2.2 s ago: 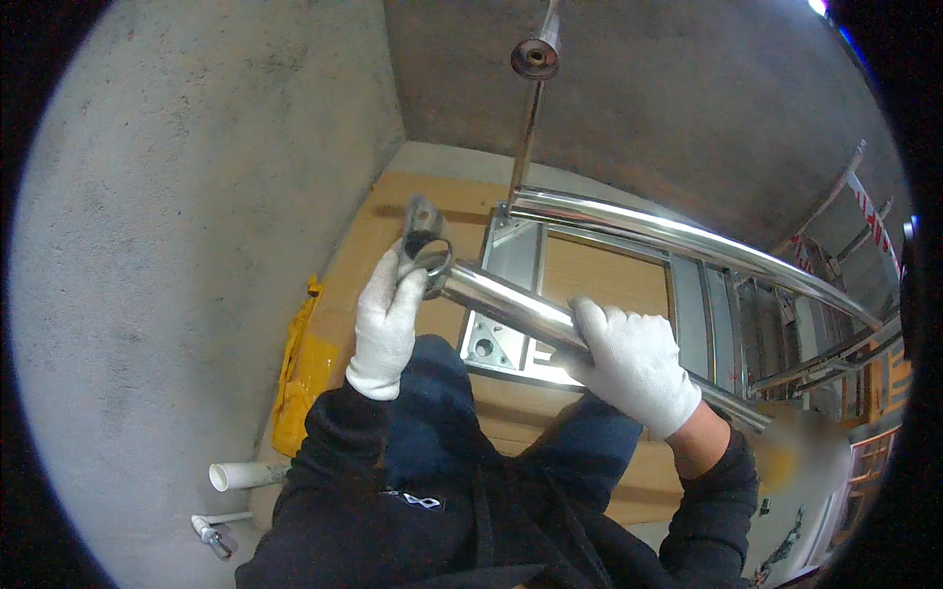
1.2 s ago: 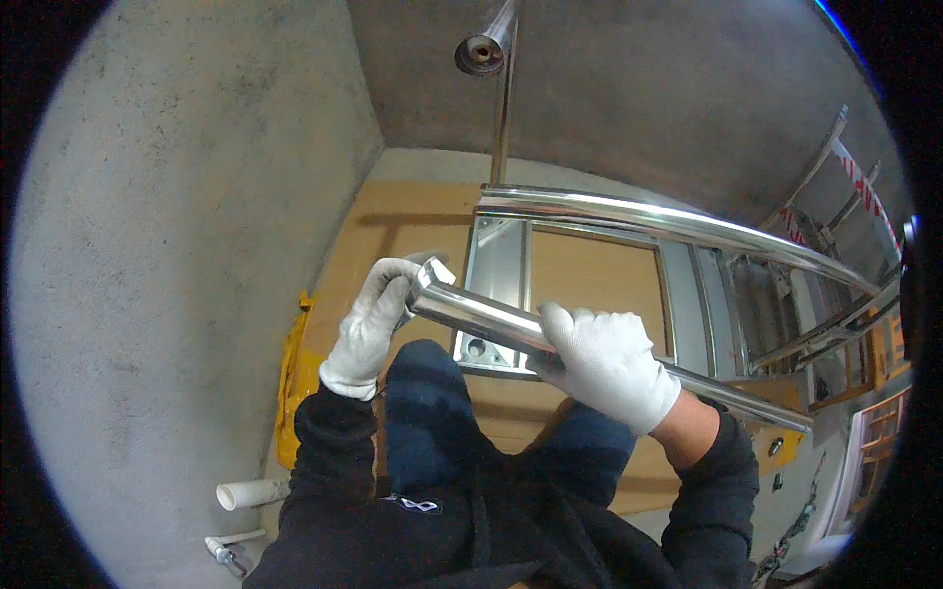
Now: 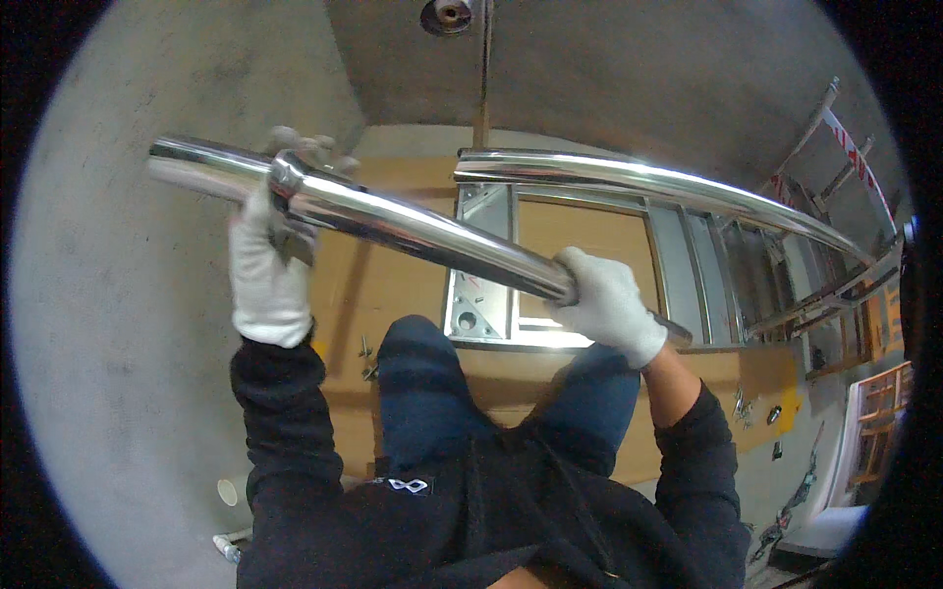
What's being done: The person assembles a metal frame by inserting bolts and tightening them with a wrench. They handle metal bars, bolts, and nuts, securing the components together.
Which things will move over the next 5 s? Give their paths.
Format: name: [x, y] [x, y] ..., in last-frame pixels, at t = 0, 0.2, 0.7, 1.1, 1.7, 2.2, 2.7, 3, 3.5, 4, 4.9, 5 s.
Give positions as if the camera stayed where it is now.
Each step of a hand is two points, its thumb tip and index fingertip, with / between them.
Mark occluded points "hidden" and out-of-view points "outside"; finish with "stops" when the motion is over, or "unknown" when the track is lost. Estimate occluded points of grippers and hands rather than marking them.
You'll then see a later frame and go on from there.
long polished steel tube: [471, 250] [433, 239] [455, 218] [537, 215] [562, 214] [469, 202] [427, 166] [370, 201] [422, 210] [454, 197] [490, 212] [497, 211]
metal flange bracket: [289, 188] [489, 264] [522, 309] [484, 320] [463, 326] [456, 319] [469, 317] stops
left hand: [279, 173]/[299, 133] [479, 260]/[457, 193] [512, 273]/[497, 230] [522, 302]/[509, 271] [471, 328]/[466, 282] [454, 321]/[451, 291] [475, 325]/[473, 310] [474, 322]/[470, 304] [469, 328]/[463, 306] [467, 334]/[457, 311] [460, 317]/[462, 322] [466, 327]/[459, 325]
right hand: [558, 300]/[561, 268] [498, 299]/[499, 258] [415, 245]/[429, 140] [568, 75]/[612, 34] [543, 128]/[570, 81] [381, 219]/[418, 152] [349, 197]/[383, 129] [351, 237]/[368, 182] [391, 261]/[408, 222] [422, 236]/[446, 213] [445, 266]/[444, 249] [449, 264]/[449, 245]

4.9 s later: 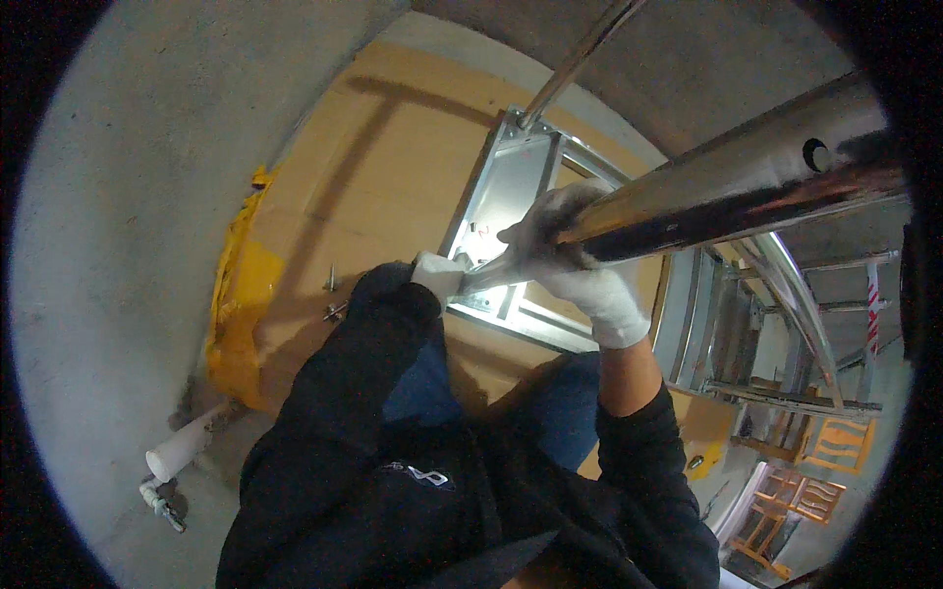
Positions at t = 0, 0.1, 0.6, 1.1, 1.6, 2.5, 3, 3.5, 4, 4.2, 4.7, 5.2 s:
long polished steel tube: [611, 228] [618, 227] [608, 262] [594, 293] stops
left hand: [454, 273]/[452, 279] [457, 286]/[449, 282] [455, 280]/[459, 263] [457, 276]/[467, 255] [465, 275]/[474, 255] [458, 274]/[465, 230] [458, 275]/[450, 265] stops
right hand: [515, 263]/[520, 237] [518, 261]/[525, 233] [550, 208]/[538, 189] [485, 265]/[485, 258] [483, 266]/[480, 258] [476, 266]/[468, 258] [470, 263]/[478, 259] [475, 265]/[470, 259] [472, 266]/[469, 258] [474, 266]/[471, 258] [475, 260]/[475, 257] [473, 261]/[482, 260]

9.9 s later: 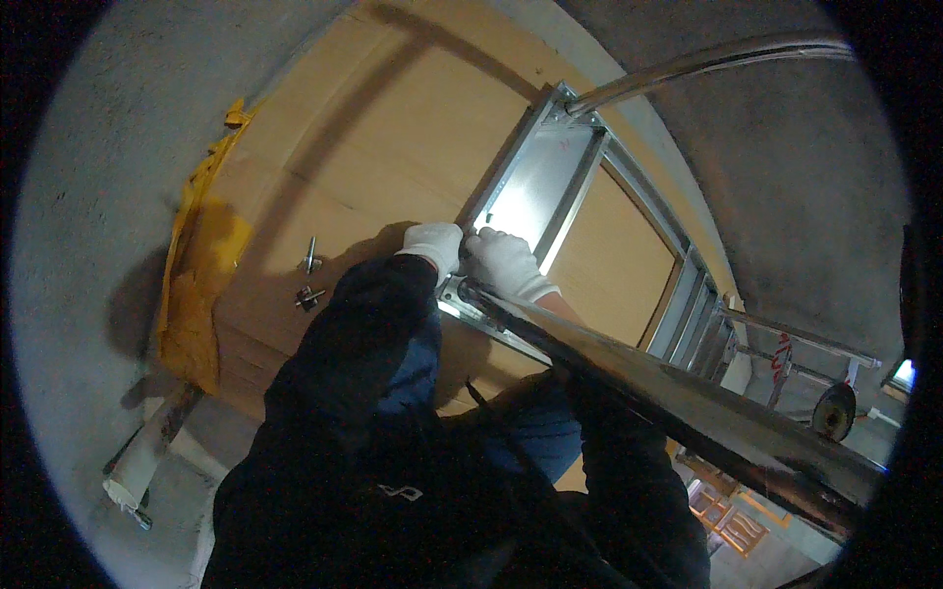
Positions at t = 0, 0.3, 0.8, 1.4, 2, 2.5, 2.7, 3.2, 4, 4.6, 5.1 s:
small steel bolt: [489, 218] [489, 218] [489, 218] [507, 227] hidden hidden hidden hidden hidden hidden hidden
left hand: [450, 264]/[445, 250] [447, 264]/[444, 250] [455, 273]/[443, 253] [458, 275]/[445, 251] [461, 263]/[447, 249] [458, 259]/[447, 250] [459, 268]/[446, 248] [452, 267]/[439, 248] [451, 317]/[448, 311] [461, 339]/[462, 328] [461, 346]/[457, 342]
right hand: [476, 255]/[476, 245] [479, 256]/[479, 247] [491, 228]/[502, 233] [503, 235]/[511, 229] [488, 315]/[492, 302] [483, 307]/[480, 299] [479, 304]/[476, 300] [474, 309]/[472, 302] [472, 295]/[474, 290] [480, 306]/[479, 289] [483, 308]/[484, 298]

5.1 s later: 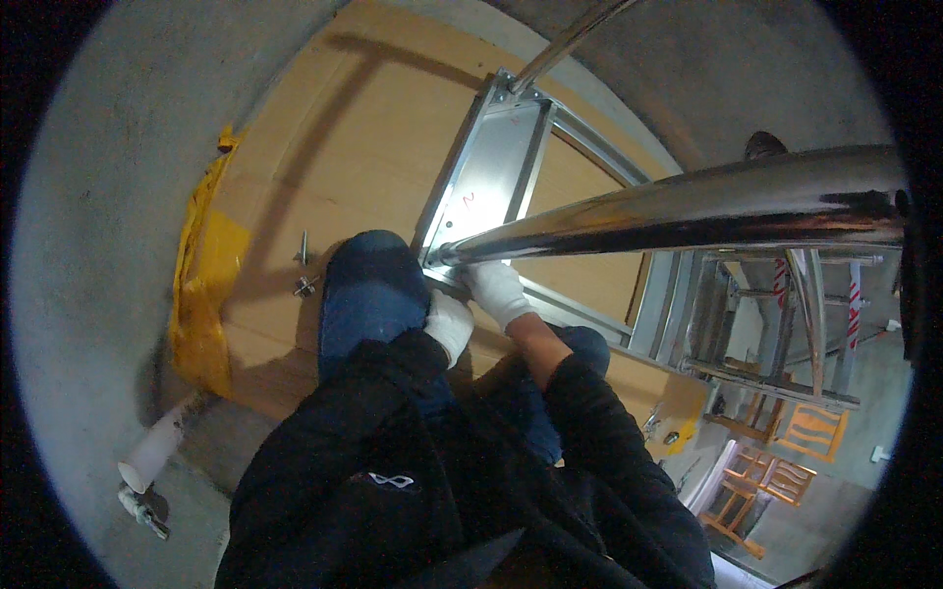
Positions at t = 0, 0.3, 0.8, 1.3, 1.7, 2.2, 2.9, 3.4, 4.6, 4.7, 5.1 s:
left hand: [456, 319]/[452, 317] [458, 316]/[454, 313] [461, 312]/[458, 295] [463, 314]/[456, 294] [463, 318]/[457, 301] [467, 318]/[459, 298] [463, 319]/[455, 299] [464, 319]/[456, 299] [457, 309]/[456, 300] [442, 274]/[441, 269] [386, 269]/[380, 248]

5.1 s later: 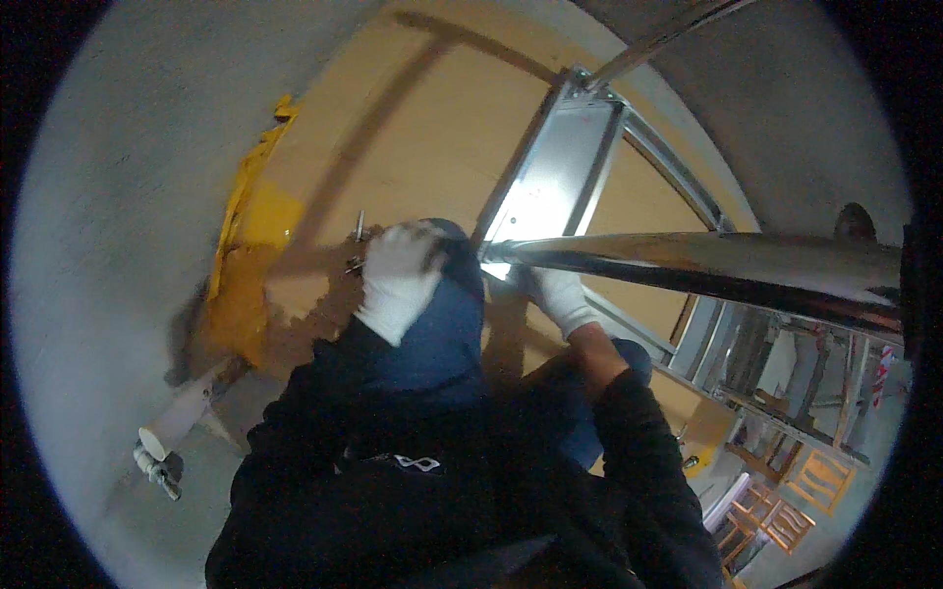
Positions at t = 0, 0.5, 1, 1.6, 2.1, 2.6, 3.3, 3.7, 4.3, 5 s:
left hand: [443, 261]/[439, 239] [469, 345]/[473, 327] [454, 332]/[461, 319] [444, 325]/[450, 312] [456, 331]/[461, 320] [466, 315]/[464, 301] [470, 334]/[467, 317] [467, 320]/[463, 313] stops
right hand: [529, 273]/[525, 262] [517, 272]/[524, 266] [676, 367]/[670, 373] [583, 405]/[588, 409] [596, 386]/[598, 386] [568, 205]/[574, 196] [522, 186]/[524, 180] [545, 232]/[548, 231] [503, 276]/[502, 266] [492, 263]/[493, 259]

